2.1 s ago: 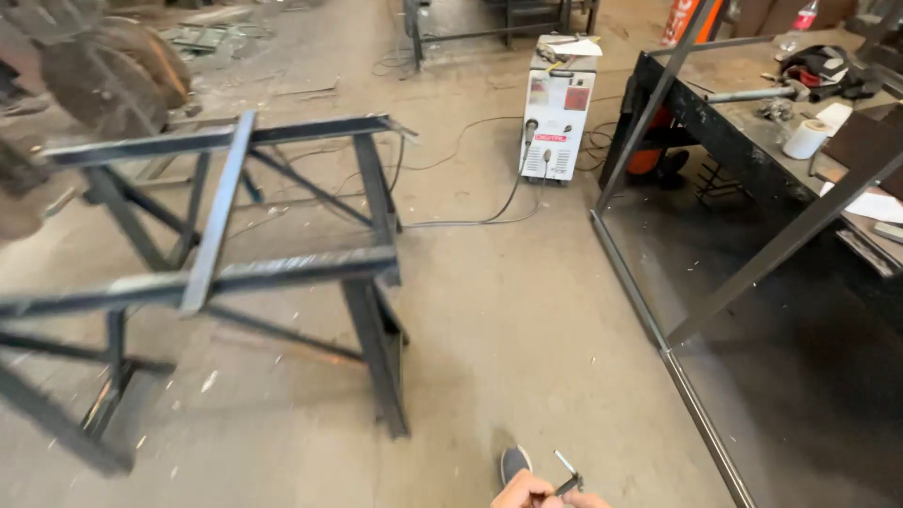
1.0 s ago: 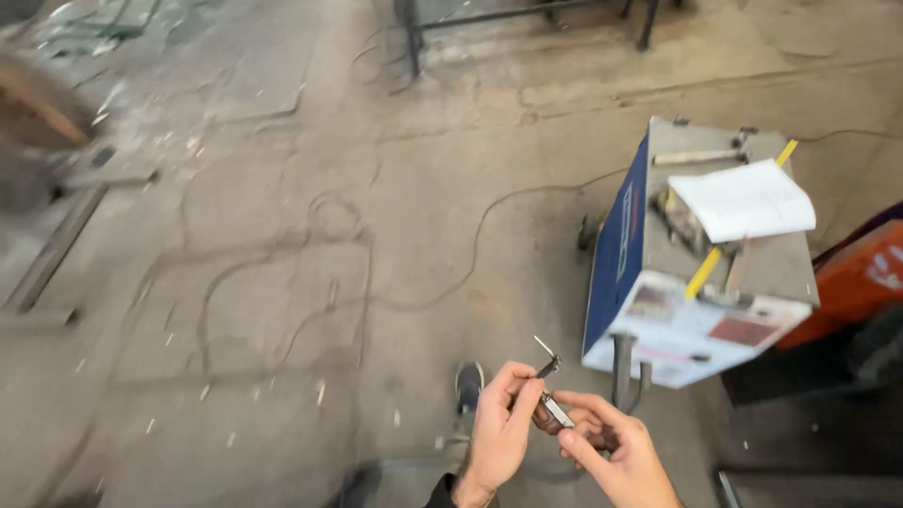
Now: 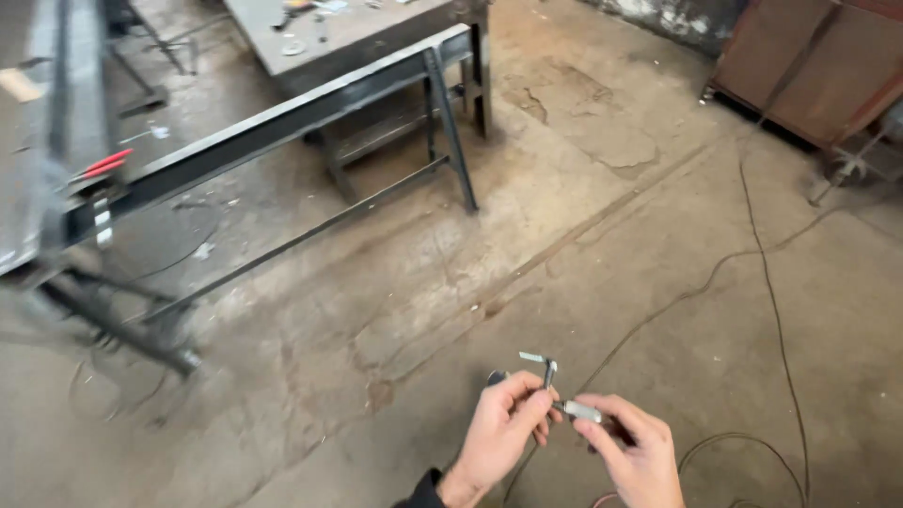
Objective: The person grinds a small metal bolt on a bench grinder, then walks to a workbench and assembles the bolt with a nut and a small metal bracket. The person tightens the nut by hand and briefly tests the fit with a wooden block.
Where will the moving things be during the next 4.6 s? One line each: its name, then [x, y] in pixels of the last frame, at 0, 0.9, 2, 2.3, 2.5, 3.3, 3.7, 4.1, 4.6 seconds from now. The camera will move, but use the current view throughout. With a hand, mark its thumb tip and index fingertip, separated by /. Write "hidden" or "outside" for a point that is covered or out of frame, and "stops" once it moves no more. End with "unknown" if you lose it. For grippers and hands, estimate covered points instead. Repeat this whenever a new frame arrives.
small metal crank-shaped bracket with bolt: [556, 398] outside outside outside outside outside outside outside outside
left hand: [545, 400]/[555, 402] outside outside outside outside outside outside outside outside
right hand: [581, 429]/[579, 408] outside outside outside outside outside outside outside outside

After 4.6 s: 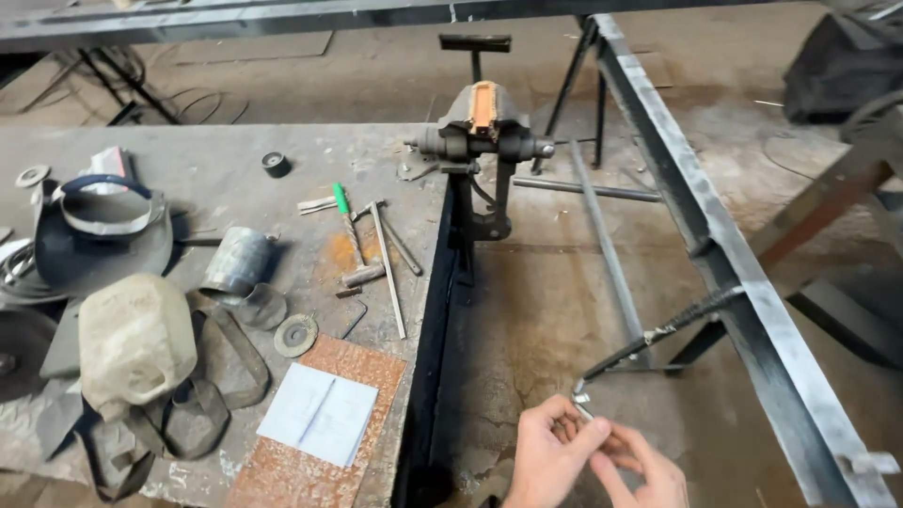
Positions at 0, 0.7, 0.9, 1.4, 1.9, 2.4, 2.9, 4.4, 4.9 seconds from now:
small metal crank-shaped bracket with bolt: [583, 408] [508, 188] [500, 170] [493, 162] [496, 162] [493, 161] [490, 154] [485, 142] [483, 147]
left hand: [601, 427]/[590, 434] [489, 189]/[485, 179] [489, 173]/[487, 164] [482, 155]/[488, 155] [485, 155]/[492, 157] [486, 150]/[490, 154] [481, 153]/[483, 147] [479, 143]/[479, 135] [484, 143]/[472, 140]
right hand: [595, 465]/[606, 428] [514, 189]/[507, 195] [509, 175]/[502, 185] [498, 166]/[493, 177] [502, 167]/[497, 177] [505, 166]/[495, 175] [492, 162]/[495, 158] [491, 166]/[492, 150] [487, 161]/[484, 154]

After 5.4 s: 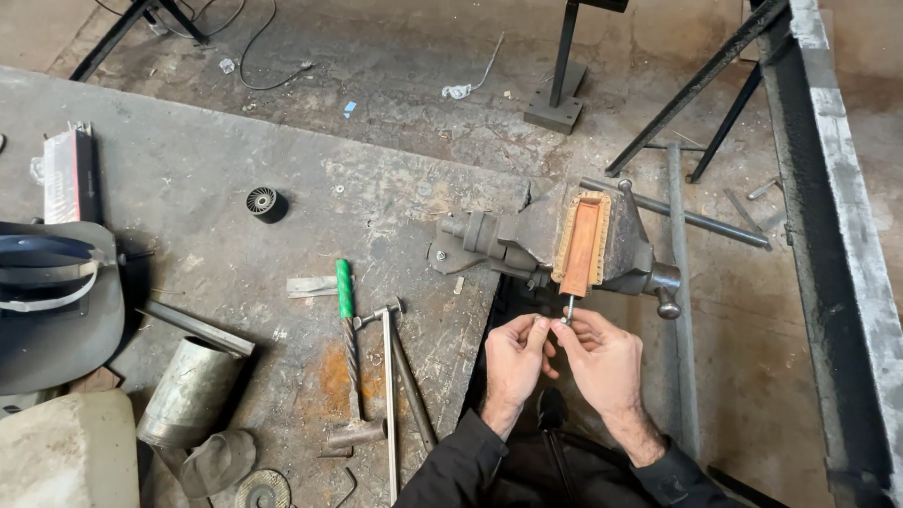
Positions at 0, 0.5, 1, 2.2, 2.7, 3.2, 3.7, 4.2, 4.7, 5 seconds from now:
small metal crank-shaped bracket with bolt: [564, 319] [548, 322] [565, 319] [587, 329] [558, 315] [559, 320] [562, 317] [542, 324] [580, 320] [589, 326]
left hand: [545, 322]/[553, 323] [555, 323]/[551, 318] [596, 332]/[587, 321] [609, 360]/[602, 355] [572, 352]/[559, 342] [573, 353]/[568, 352] [562, 325]/[581, 341] [552, 321]/[549, 333] [613, 330]/[592, 336] [594, 336]/[600, 337]
right hand: [560, 327]/[564, 311] [565, 326]/[562, 312] [611, 313]/[567, 310] [589, 302]/[562, 312] [572, 326]/[561, 312] [551, 321]/[579, 316] [558, 323]/[581, 334] [566, 321]/[578, 321] [598, 325]/[569, 318] [617, 311]/[604, 310]

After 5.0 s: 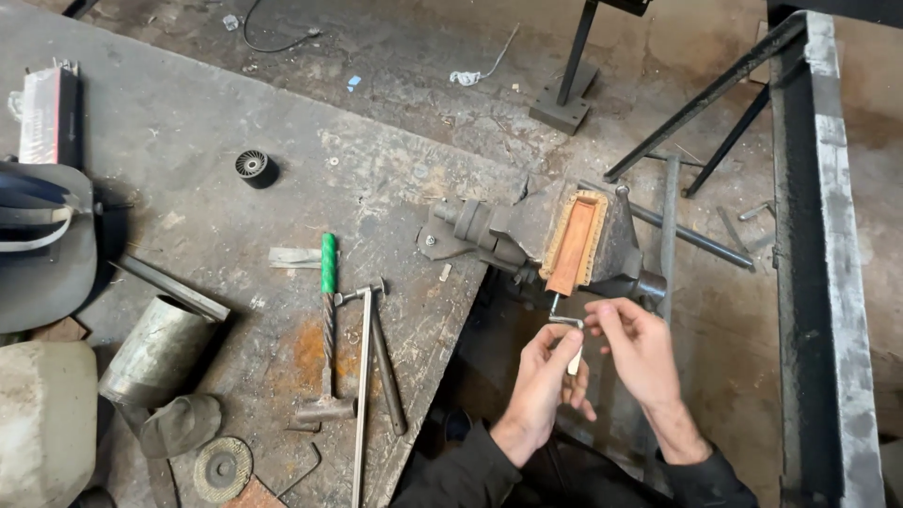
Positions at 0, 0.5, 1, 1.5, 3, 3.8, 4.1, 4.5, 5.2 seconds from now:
small metal crank-shaped bracket with bolt: [571, 325] [568, 323] [545, 307] [522, 314] [537, 321] [543, 304] [568, 315] [561, 316] [554, 309]
left hand: [575, 335]/[581, 337] [587, 340]/[585, 326] [518, 320]/[531, 292] [526, 303]/[538, 318] [541, 334]/[542, 342] [529, 296]/[533, 313] [573, 325]/[566, 330] [594, 335]/[616, 341] [566, 353]/[569, 334]
right hand: [601, 312]/[588, 311] [581, 340]/[591, 326] [568, 332]/[585, 325] [551, 303]/[559, 323] [563, 299]/[537, 303] [557, 296]/[560, 334] [610, 330]/[556, 315] [572, 303]/[588, 315] [569, 302]/[554, 302]

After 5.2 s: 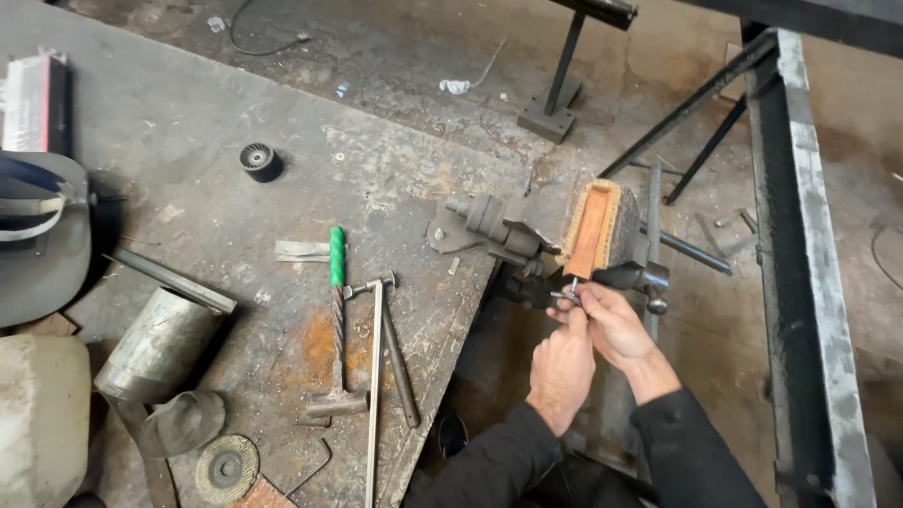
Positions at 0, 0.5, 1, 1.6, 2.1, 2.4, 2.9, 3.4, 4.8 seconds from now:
small metal crank-shaped bracket with bolt: [566, 296] [560, 293] [587, 296] [593, 312] [570, 292] [557, 292] [592, 296] [575, 296] [594, 302]
left hand: [579, 338]/[580, 320] [543, 302]/[595, 310] [629, 309]/[578, 295] [608, 315]/[613, 302] [547, 312]/[558, 292] [536, 287]/[546, 309] [608, 305]/[646, 343] [591, 314]/[586, 313] [600, 303]/[630, 313]
right hand: [581, 288]/[566, 289] [535, 305]/[572, 316] [583, 330]/[561, 337] [572, 301]/[592, 309] [558, 301]/[580, 304] [561, 285]/[577, 322] [616, 273]/[602, 301] [581, 284]/[563, 285] [597, 301]/[596, 299]

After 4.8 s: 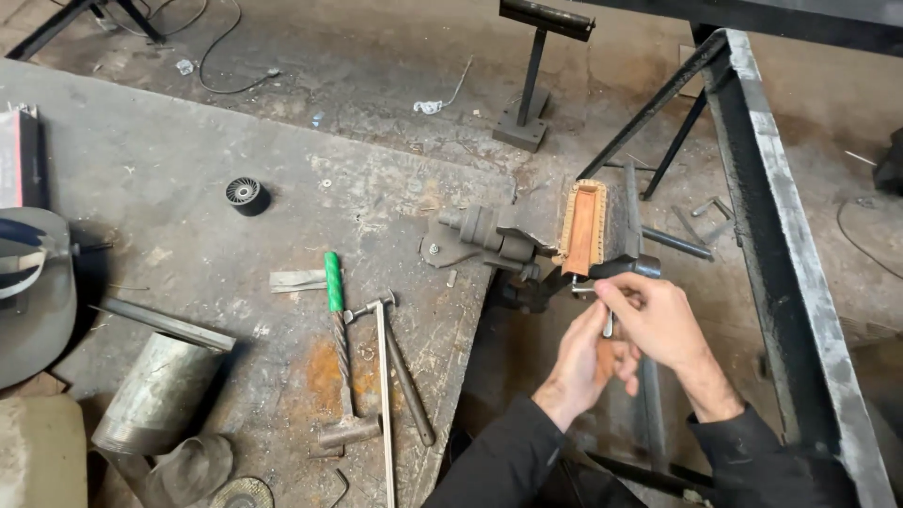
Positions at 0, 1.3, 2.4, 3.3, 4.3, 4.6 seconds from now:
small metal crank-shaped bracket with bolt: [595, 296] [581, 283] [581, 286] [593, 295] [554, 276] [562, 282]
left hand: [602, 296]/[632, 303] [584, 292]/[567, 299] [570, 284]/[575, 297] [565, 288]/[585, 305] [548, 275]/[537, 295] [545, 275]/[552, 307]
right hand: [599, 295]/[597, 293] [558, 337]/[554, 336] [600, 308]/[595, 284] [598, 319]/[595, 332] [549, 314]/[539, 313] [579, 283]/[588, 305]

